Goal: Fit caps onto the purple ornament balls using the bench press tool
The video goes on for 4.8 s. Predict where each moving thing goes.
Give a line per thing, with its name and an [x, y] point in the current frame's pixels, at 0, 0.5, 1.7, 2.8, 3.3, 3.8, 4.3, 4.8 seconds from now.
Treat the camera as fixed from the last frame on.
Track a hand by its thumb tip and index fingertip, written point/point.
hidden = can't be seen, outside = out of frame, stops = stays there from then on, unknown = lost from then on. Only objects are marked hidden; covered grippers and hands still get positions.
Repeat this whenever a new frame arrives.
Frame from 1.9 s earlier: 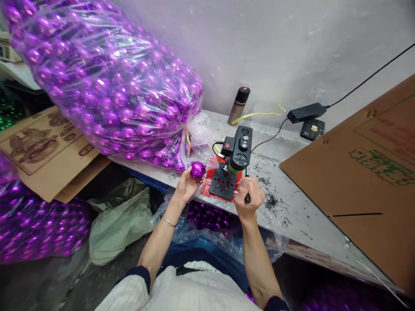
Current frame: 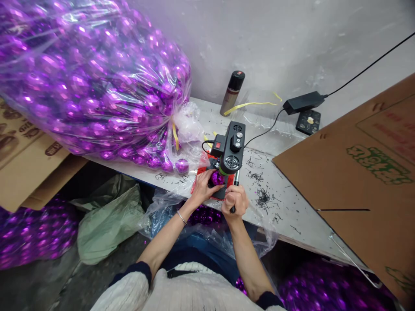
left hand: [222, 184]/[216, 171] [221, 183]/[216, 170] [181, 143]/[179, 134] [218, 185]/[215, 171] [222, 184]/[218, 169] stops

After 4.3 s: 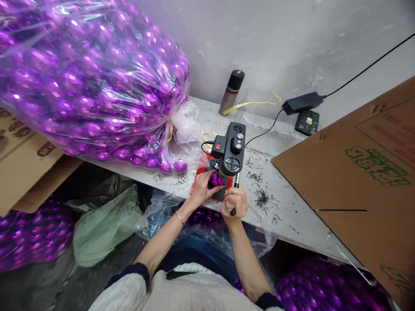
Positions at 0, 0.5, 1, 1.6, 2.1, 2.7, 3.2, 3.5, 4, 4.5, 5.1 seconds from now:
black press lever handle: [233, 209] [230, 208] [239, 209] [236, 208] [235, 207] [236, 207] [236, 207] [248, 202] [246, 205] stops
purple ornament ball: [217, 179] [217, 179] [213, 227] hidden hidden hidden hidden hidden hidden hidden hidden
purple ornament ball: hidden hidden hidden hidden hidden [197, 182] [198, 182] [211, 179] [215, 179] [210, 173] [213, 176]
left hand: [222, 185]/[216, 171] [221, 185]/[217, 171] [217, 239]/[216, 215] [186, 145]/[188, 142] unknown
right hand: [231, 198]/[224, 201] [229, 197]/[223, 202] [236, 192]/[228, 200] [233, 193]/[226, 200] [232, 193]/[225, 199] [232, 193]/[225, 198] [232, 193]/[225, 198] [240, 185]/[233, 194] [239, 187]/[231, 193] stops

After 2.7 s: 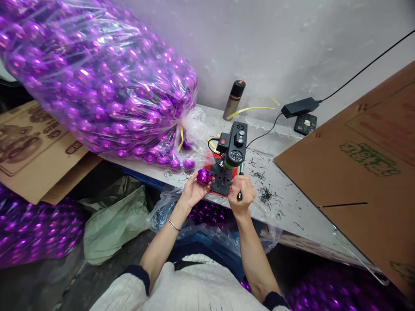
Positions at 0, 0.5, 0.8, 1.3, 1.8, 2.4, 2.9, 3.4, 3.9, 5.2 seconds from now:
black press lever handle: [240, 194] [240, 194] [250, 187] [248, 189] [247, 191] [246, 192] [246, 193] [239, 196] [238, 198] [242, 194]
purple ornament ball: [204, 177] [205, 178] [216, 175] [220, 176] [216, 170] [218, 173] [221, 176] [222, 176] [222, 176] hidden
left hand: [199, 171]/[209, 175] [206, 175]/[205, 173] [220, 176]/[215, 169] [224, 182]/[221, 169] [218, 171]/[217, 169] [222, 178]/[220, 170] [225, 181]/[220, 167] [225, 182]/[220, 169] [224, 182]/[220, 169] [189, 147]/[189, 140]
right hand: [236, 182]/[229, 187] [236, 182]/[229, 187] [243, 172]/[237, 182] [242, 175]/[235, 181] [241, 176]/[234, 183] [240, 177]/[234, 183] [240, 178]/[233, 183] [236, 186]/[230, 190] [235, 189]/[229, 191] [238, 180]/[232, 188]

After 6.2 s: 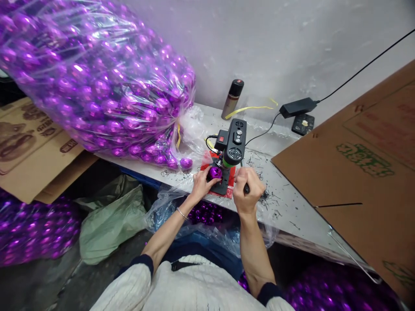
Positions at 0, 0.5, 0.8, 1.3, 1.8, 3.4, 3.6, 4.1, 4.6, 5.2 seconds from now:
black press lever handle: [246, 187] [243, 193] [235, 197] [234, 198] [240, 194] [236, 195] [236, 195] [236, 195] [248, 185] [244, 191]
purple ornament ball: hidden hidden hidden hidden hidden hidden hidden [184, 164] [208, 173] [220, 176]
left hand: [219, 179]/[212, 167] [222, 182]/[217, 167] [222, 182]/[218, 168] [222, 182]/[217, 168] [222, 181]/[217, 167] [187, 137]/[182, 127] [189, 146]/[188, 137] [178, 159]/[181, 155] [214, 176]/[209, 168] [223, 183]/[220, 168]
right hand: [241, 173]/[235, 183] [237, 179]/[230, 184] [232, 186]/[226, 190] [232, 188]/[226, 190] [238, 181]/[230, 186] [233, 183]/[227, 189] [232, 182]/[226, 188] [233, 182]/[227, 188] [242, 170]/[235, 181] [239, 176]/[231, 181]

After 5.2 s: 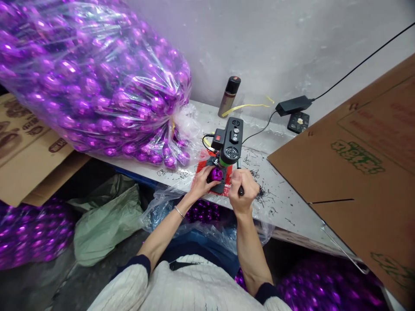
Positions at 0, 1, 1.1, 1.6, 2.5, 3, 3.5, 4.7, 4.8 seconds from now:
black press lever handle: [241, 190] [234, 195] [234, 196] [232, 197] [243, 188] [235, 193] stops
purple ornament ball: hidden hidden hidden hidden hidden hidden [185, 147] [217, 174] [217, 174]
left hand: [220, 181]/[216, 166] [219, 182]/[216, 167] [219, 182]/[217, 167] [219, 182]/[217, 167] [218, 191]/[212, 172] [195, 182]/[199, 176] [189, 148]/[185, 142] [219, 179]/[214, 166] [220, 179]/[215, 165]
right hand: [236, 175]/[228, 180] [230, 184]/[224, 187] [230, 184]/[224, 188] [230, 187]/[224, 190] [238, 176]/[230, 184] [233, 181]/[225, 187] stops

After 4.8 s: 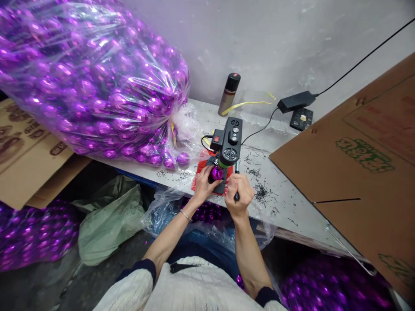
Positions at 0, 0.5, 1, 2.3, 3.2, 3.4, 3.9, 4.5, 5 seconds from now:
black press lever handle: [237, 195] [233, 197] [232, 198] [235, 194] [236, 195] [243, 188] [244, 189] [241, 192] [233, 198]
purple ornament ball: [183, 159] [183, 159] [183, 159] [184, 157] [189, 167] [198, 173] [214, 173] [217, 175] [218, 175]
left hand: [221, 179]/[215, 165] [220, 180]/[214, 167] [220, 180]/[214, 167] [183, 147]/[186, 148] [185, 163]/[189, 160] [201, 173]/[197, 163] [220, 180]/[213, 166] [222, 181]/[217, 166] [222, 181]/[217, 167]
right hand: [232, 181]/[225, 186] [230, 186]/[224, 189] [229, 188]/[223, 190] [231, 180]/[225, 188] [233, 180]/[226, 187] [239, 173]/[231, 180] [239, 174]/[231, 179] [236, 177]/[229, 182] [230, 186]/[224, 189]

